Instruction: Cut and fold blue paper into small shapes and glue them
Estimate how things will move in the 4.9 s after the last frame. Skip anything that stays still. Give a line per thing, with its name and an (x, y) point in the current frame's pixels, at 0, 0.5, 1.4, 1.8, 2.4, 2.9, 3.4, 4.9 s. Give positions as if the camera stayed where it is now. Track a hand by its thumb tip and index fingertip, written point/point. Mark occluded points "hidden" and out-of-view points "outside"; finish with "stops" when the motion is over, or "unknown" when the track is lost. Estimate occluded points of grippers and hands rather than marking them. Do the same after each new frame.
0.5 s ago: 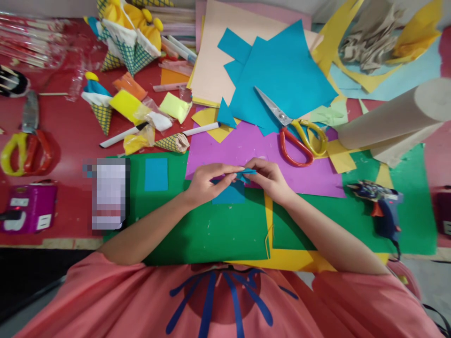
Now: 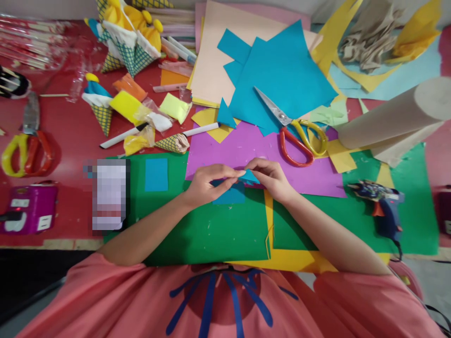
small folded blue paper triangle: (248, 177) (247, 176) (240, 167) (238, 167) (237, 165) (237, 171) (240, 165) (232, 142)
left hand: (236, 179)/(246, 175) (237, 178)/(243, 174) (236, 169)/(232, 170) (235, 167)/(229, 172) (236, 166)/(225, 179) (235, 167)/(229, 174) (235, 168)/(229, 176) (217, 151)/(220, 143)
right hand: (247, 171)/(244, 176) (246, 168)/(246, 175) (242, 171)/(242, 168) (244, 167)/(244, 171) (252, 159)/(246, 171) (241, 170)/(242, 174) (245, 166)/(248, 171) (259, 152)/(252, 153)

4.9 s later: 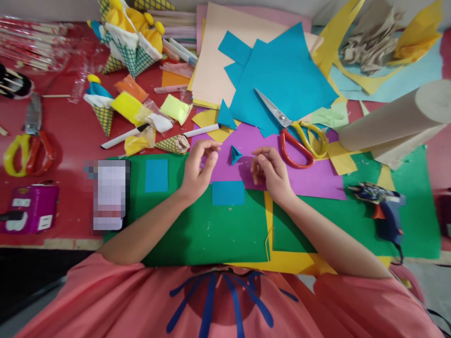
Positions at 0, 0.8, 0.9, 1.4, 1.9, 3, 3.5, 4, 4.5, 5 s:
small folded blue paper triangle: (225, 116) (222, 110) (225, 124) (235, 165) (240, 164) (244, 174) (247, 177) (247, 175) (240, 167) (240, 168)
left hand: (217, 152)/(220, 145) (224, 133)/(228, 114) (220, 139)/(223, 122) (232, 163)/(228, 143) (239, 170)/(235, 165) (239, 174)/(241, 168) (241, 175)/(245, 169) (237, 177)/(243, 171) (233, 172)/(236, 161) (235, 169)/(233, 170)
right hand: (258, 154)/(252, 155) (246, 167)/(237, 169) (246, 166)/(238, 164) (255, 159)/(251, 162) (243, 169)/(248, 173) (245, 174)/(247, 182) (248, 173)/(248, 178) (248, 167)/(248, 177) (244, 169)/(247, 173) (244, 169)/(246, 167)

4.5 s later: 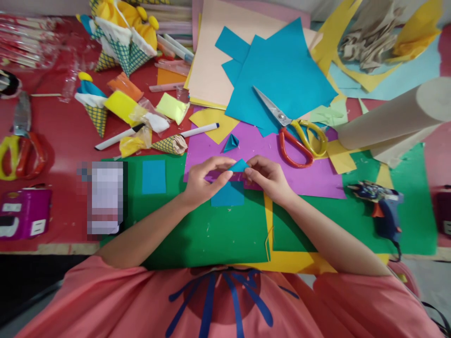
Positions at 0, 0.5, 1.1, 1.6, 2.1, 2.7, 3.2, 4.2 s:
left hand: (232, 173)/(235, 161) (234, 170)/(232, 170) (234, 169)/(231, 170) (237, 173)/(235, 172) (239, 174)/(234, 176) (237, 171)/(233, 173) (238, 170)/(229, 179) (231, 166)/(226, 176)

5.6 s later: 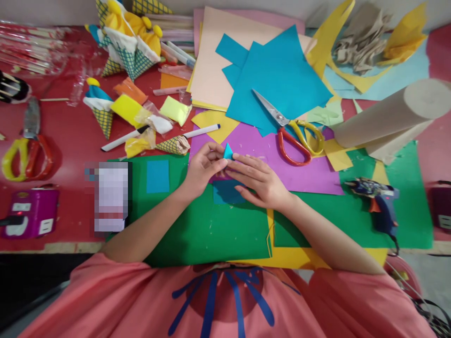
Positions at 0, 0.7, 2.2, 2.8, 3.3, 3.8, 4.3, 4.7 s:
small folded blue paper triangle: hidden (247, 151) (247, 130) stops
small folded blue paper triangle: (228, 152) (225, 154) (237, 169) (231, 166) stops
dark blue hot glue gun: (376, 194) (376, 194) (383, 189) (295, 156) (283, 157) stops
left hand: (228, 160)/(222, 153) (225, 158)/(218, 155) (238, 168)/(233, 173) (230, 161)/(225, 170) (230, 162)/(226, 171) stops
right hand: (238, 189)/(225, 174) (251, 161)/(247, 154) (369, 201)/(378, 206) (285, 170)/(286, 169) (271, 168)/(275, 174) (267, 170)/(276, 177) stops

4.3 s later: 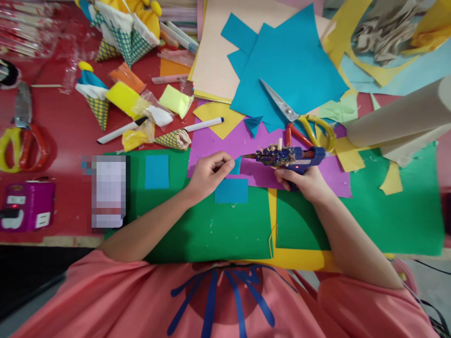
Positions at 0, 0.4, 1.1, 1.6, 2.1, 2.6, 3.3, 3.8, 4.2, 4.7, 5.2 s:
dark blue hot glue gun: (292, 160) (290, 160) (290, 160) (289, 162) (287, 163) (285, 164) stops

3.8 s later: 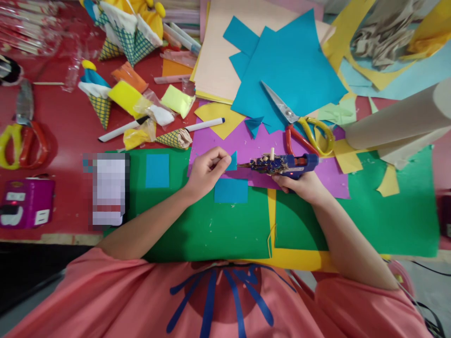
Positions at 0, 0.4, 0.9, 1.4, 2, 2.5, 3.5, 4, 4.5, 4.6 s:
small folded blue paper triangle: (254, 125) (254, 125) (254, 125) (254, 125) (254, 125) (254, 125) (258, 138) (253, 155) (251, 164) (252, 164)
dark blue hot glue gun: (284, 166) (283, 166) (284, 166) (283, 167) (283, 166) (392, 183) (380, 181) stops
right hand: (271, 177)/(276, 178) (271, 178)/(277, 178) (270, 178)/(276, 179) (270, 178)/(276, 179) (275, 178)/(280, 178) (401, 187)/(394, 193) (260, 136)/(259, 132) (256, 156)/(258, 150) (253, 160)/(256, 163) (254, 160)/(257, 162)

